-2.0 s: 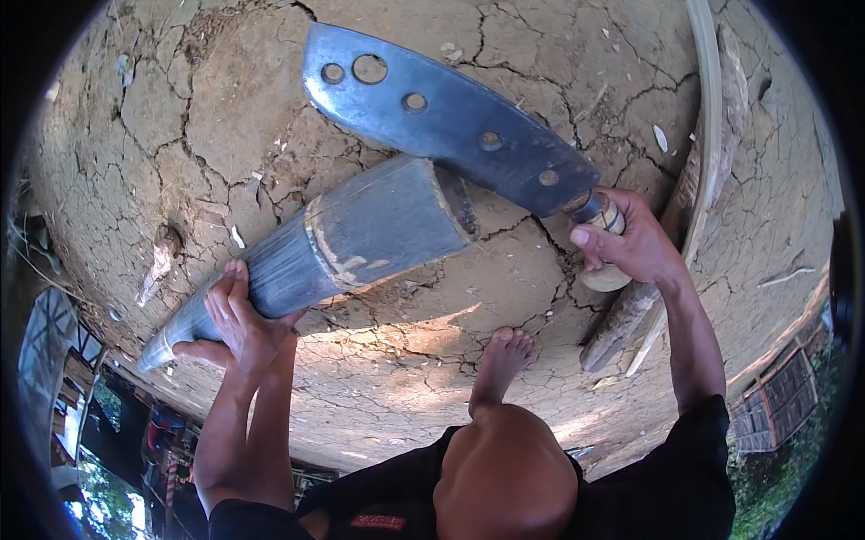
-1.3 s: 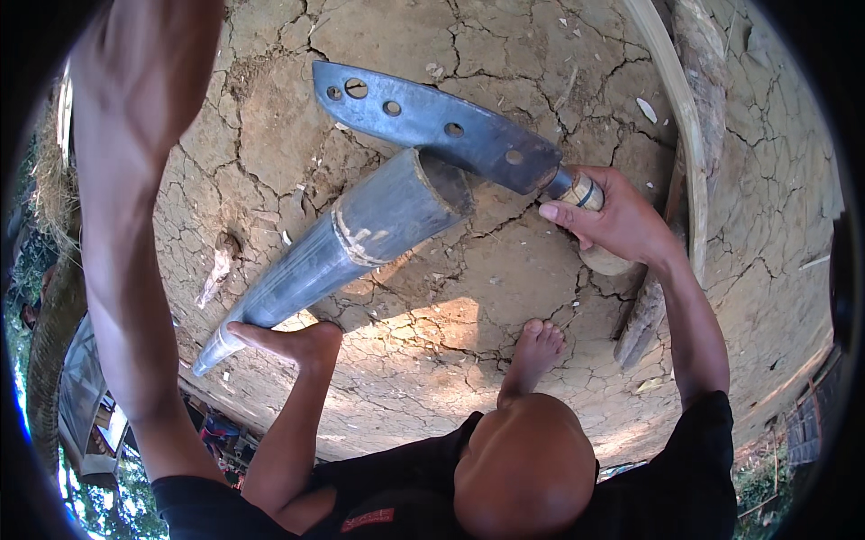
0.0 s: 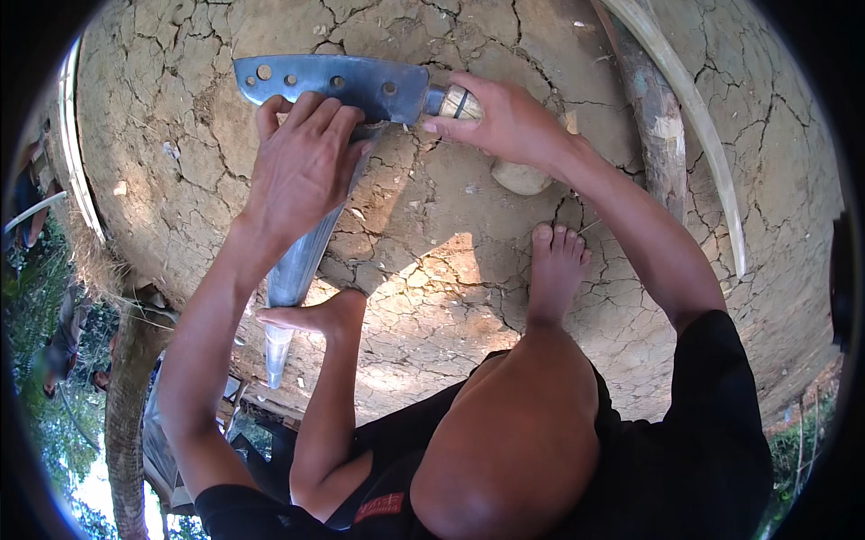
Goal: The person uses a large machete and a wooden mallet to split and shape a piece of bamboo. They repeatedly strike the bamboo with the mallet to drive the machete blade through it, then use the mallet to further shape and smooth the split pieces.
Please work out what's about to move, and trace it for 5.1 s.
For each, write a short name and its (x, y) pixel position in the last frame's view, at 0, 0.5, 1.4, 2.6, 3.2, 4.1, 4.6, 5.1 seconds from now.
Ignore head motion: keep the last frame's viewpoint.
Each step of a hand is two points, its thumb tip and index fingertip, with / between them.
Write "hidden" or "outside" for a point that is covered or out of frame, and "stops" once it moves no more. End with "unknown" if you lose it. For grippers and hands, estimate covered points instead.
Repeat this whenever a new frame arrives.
machete with holes in the blade: (383, 94) (368, 101) (365, 121) (362, 116) (382, 112) (367, 115) stops
thick blue-grey bamboo pole: (305, 243) (295, 251) (287, 260) (245, 258) (270, 252) (268, 239) stops
left hand: (361, 145)/(351, 131) (339, 152)/(327, 139) (336, 159)/(324, 146) (337, 212)/(284, 157) (341, 221)/(280, 181) (327, 224)/(270, 177) stops
right hand: (428, 131)/(450, 83) (406, 140)/(431, 99) (392, 168)/(411, 137) (402, 176)/(414, 143) (416, 180)/(429, 157) (402, 178)/(414, 150) stops

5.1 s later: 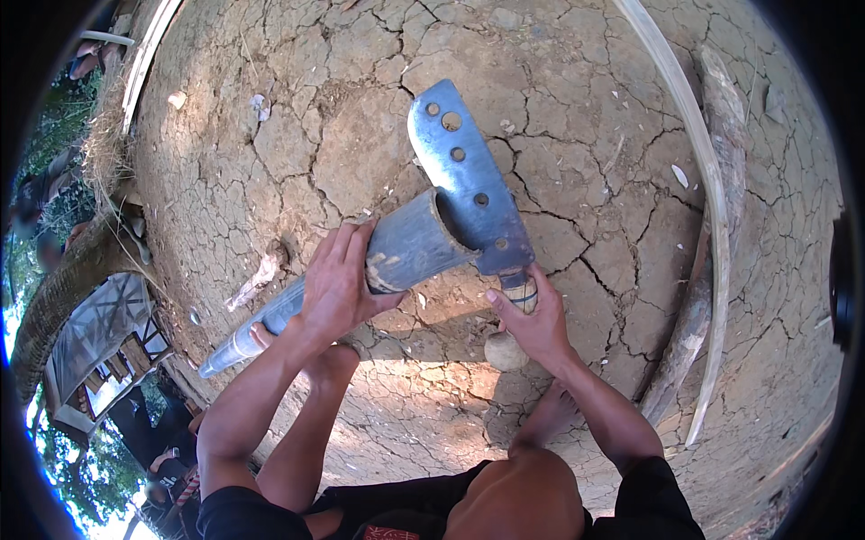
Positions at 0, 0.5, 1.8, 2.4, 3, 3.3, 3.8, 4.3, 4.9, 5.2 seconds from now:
machete with holes in the blade: (488, 220) (499, 219) (468, 242) (461, 238) (450, 257) (428, 268) (392, 269) (396, 280) (375, 284) (381, 281)
thick blue-grey bamboo pole: (341, 278) (356, 290) (332, 319) (322, 315) (328, 323) (317, 336) (305, 327) (310, 323) (310, 335) (312, 335)
left hand: (395, 296)/(373, 222) (452, 224)/(406, 94) (433, 259)/(437, 242) (421, 242)/(431, 239) (429, 268)/(430, 251) (427, 276)/(428, 258) (410, 286)/(414, 271) (391, 284)/(406, 269) (396, 279)/(398, 271) (403, 282)/(398, 275)
right hand: (490, 294)/(503, 274) (502, 291)/(517, 270) (469, 300)/(477, 293) (450, 298)/(464, 310) (442, 314)/(449, 320) (410, 318)/(419, 320) (386, 321)/(397, 330) (392, 329)/(405, 338) (372, 327)/(382, 338) (371, 327)/(380, 333)

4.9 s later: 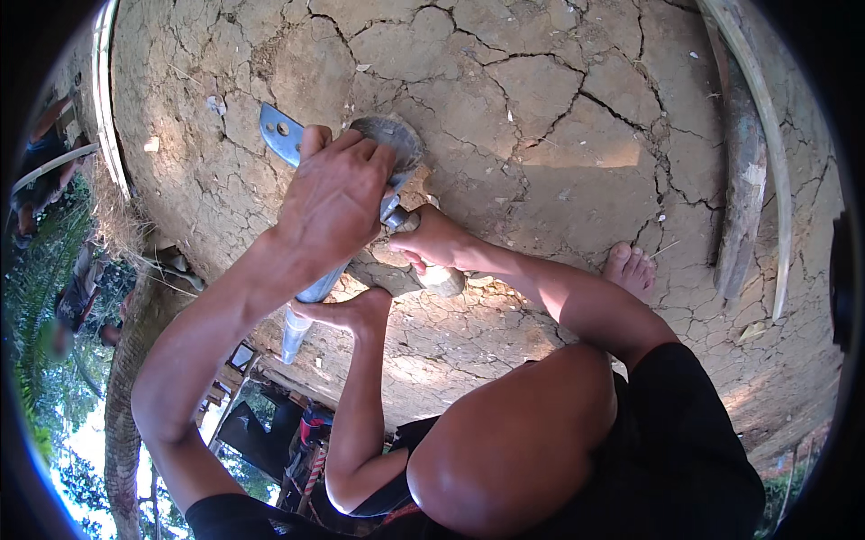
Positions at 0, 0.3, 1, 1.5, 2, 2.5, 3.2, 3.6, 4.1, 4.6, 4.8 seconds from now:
machete with holes in the blade: (372, 202) (375, 196) (365, 195) (362, 199) (357, 198) (358, 204) (296, 190) (281, 176) (310, 199) (238, 233) (266, 211)
thick blue-grey bamboo pole: (322, 277) (322, 276) (321, 277) (311, 273) (304, 267) (314, 287) (261, 266) (261, 254) (287, 268) (232, 313) (252, 305)
long flat bamboo strip: (770, 128) (770, 128) (755, 86) (453, 163) (433, 162) (424, 163) (448, 133) outside outside (487, 72) (489, 77)
left hand: (382, 187)/(378, 177) (389, 187)/(379, 182) (387, 183)/(379, 175) (381, 191)/(376, 183) (378, 187)/(374, 183) (370, 192)/(367, 182) (273, 152)/(268, 128) (261, 137)/(255, 109) (288, 167)/(281, 144) (193, 198)/(184, 164) (237, 175)/(227, 142)
right hand: (393, 248)/(408, 256) (389, 248)/(403, 252) (762, 151)/(767, 132) (523, 208)/(532, 216) (503, 202)/(511, 214) (446, 179)/(460, 178) (377, 114)/(388, 115) outside unknown

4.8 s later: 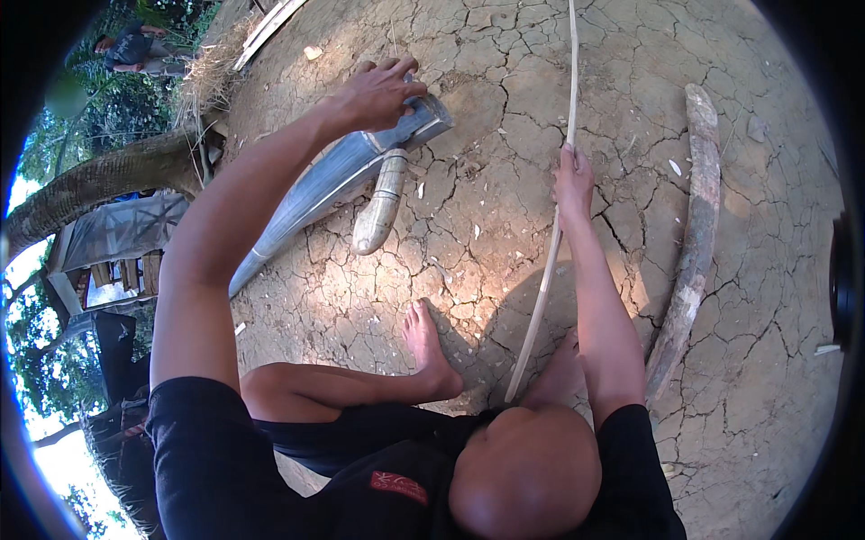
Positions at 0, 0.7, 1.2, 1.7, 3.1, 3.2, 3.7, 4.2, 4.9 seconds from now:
machete with holes in the blade: (397, 146) (439, 184) (451, 186) (222, 185) (168, 232) (173, 214) (216, 165) (289, 161) (334, 150)
thick blue-grey bamboo pole: (322, 186) (358, 217) (354, 213) (200, 203) (159, 238) (164, 222) (196, 192) (253, 190) (282, 184)
long flat bamboo strip: (565, 182) (593, 200) (593, 202) (440, 80) (255, 145) (239, 133) (252, 163) (343, 176) (385, 173)
left hand: (410, 113)/(422, 93) (476, 195)/(481, 170) (473, 246)/(452, 244) (249, 261)/(240, 251) (198, 276)/(192, 278) (205, 261)/(197, 263) (244, 213)/(238, 211) (317, 209)/(305, 205) (352, 192)/(343, 189)
right hand: (565, 146)/(562, 151) (588, 179)/(585, 183) (595, 169)/(585, 170) (463, 78)/(432, 97) (283, 148)/(306, 174) (271, 145)/(290, 171) (239, 138)/(262, 145) (335, 167)/(349, 168) (375, 152)/(384, 157)

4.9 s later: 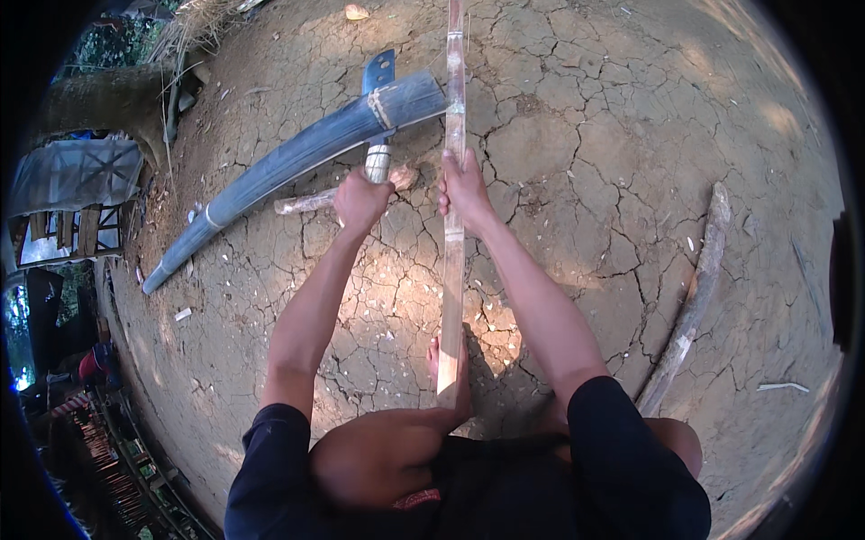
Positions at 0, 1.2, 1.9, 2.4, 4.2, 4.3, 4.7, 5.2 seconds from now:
machete with holes in the blade: (378, 132) (375, 160) stops
thick blue-grey bamboo pole: (297, 157) (310, 184) stops
long flat bamboo strip: (456, 182) (445, 185) (441, 192) (443, 199) (446, 186) (446, 186) (448, 189) (458, 197)
short wooden mallet stick: (338, 197) (337, 216) (377, 193) (586, 140) (487, 186) stops
left hand: (387, 187)/(372, 180) (332, 237)/(322, 219) (388, 238)/(392, 238) (439, 264)/(416, 256) (478, 265)/(498, 284) (479, 265)/(499, 283) (484, 266)/(505, 285) (489, 266)/(511, 280)
right hand: (443, 154)/(447, 161) (431, 187)/(439, 193) (464, 167)/(472, 183) (563, 91)/(568, 106) (488, 203)/(487, 193) (488, 202)/(487, 193) (488, 204)/(488, 195) (488, 199)/(490, 188)

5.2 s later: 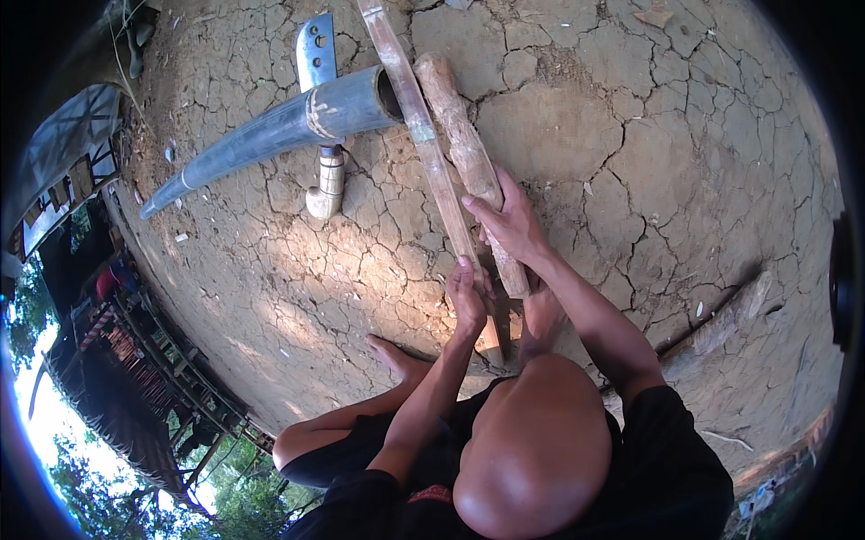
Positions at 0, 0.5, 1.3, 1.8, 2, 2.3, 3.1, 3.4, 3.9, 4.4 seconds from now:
machete with holes in the blade: (326, 124) (326, 124) (326, 124) (325, 122) (330, 119) (332, 120) (275, 136) (231, 204) (242, 298) (306, 237)
thick blue-grey bamboo pole: (273, 132) (273, 132) (273, 132) (267, 134) (268, 132) (272, 134) (250, 162) (242, 205) (230, 232) (269, 201)
long flat bamboo strip: (435, 169) (429, 164) (643, 149) (691, 130) (704, 135) (709, 128) (709, 127) (694, 162) stops
short wooden mallet stick: (474, 169) (507, 111) (469, 126) stops
left hand: (459, 257)/(484, 272) (452, 259)/(480, 277) (298, 217)/(280, 193) (338, 142)/(281, 86) (338, 152)/(267, 111) (327, 154)/(274, 99) (278, 184)/(226, 143) (257, 236)/(190, 226) (258, 254)/(200, 288) (283, 233)/(238, 193)
right hand: (464, 198)/(478, 166) (480, 193)/(517, 136) (659, 82)/(658, 82) (676, 127)/(678, 124) (686, 144)/(698, 132) (695, 153)/(716, 135) (680, 163)/(711, 148) (450, 200)/(443, 158) (300, 241)/(294, 235) (363, 175)/(340, 172)

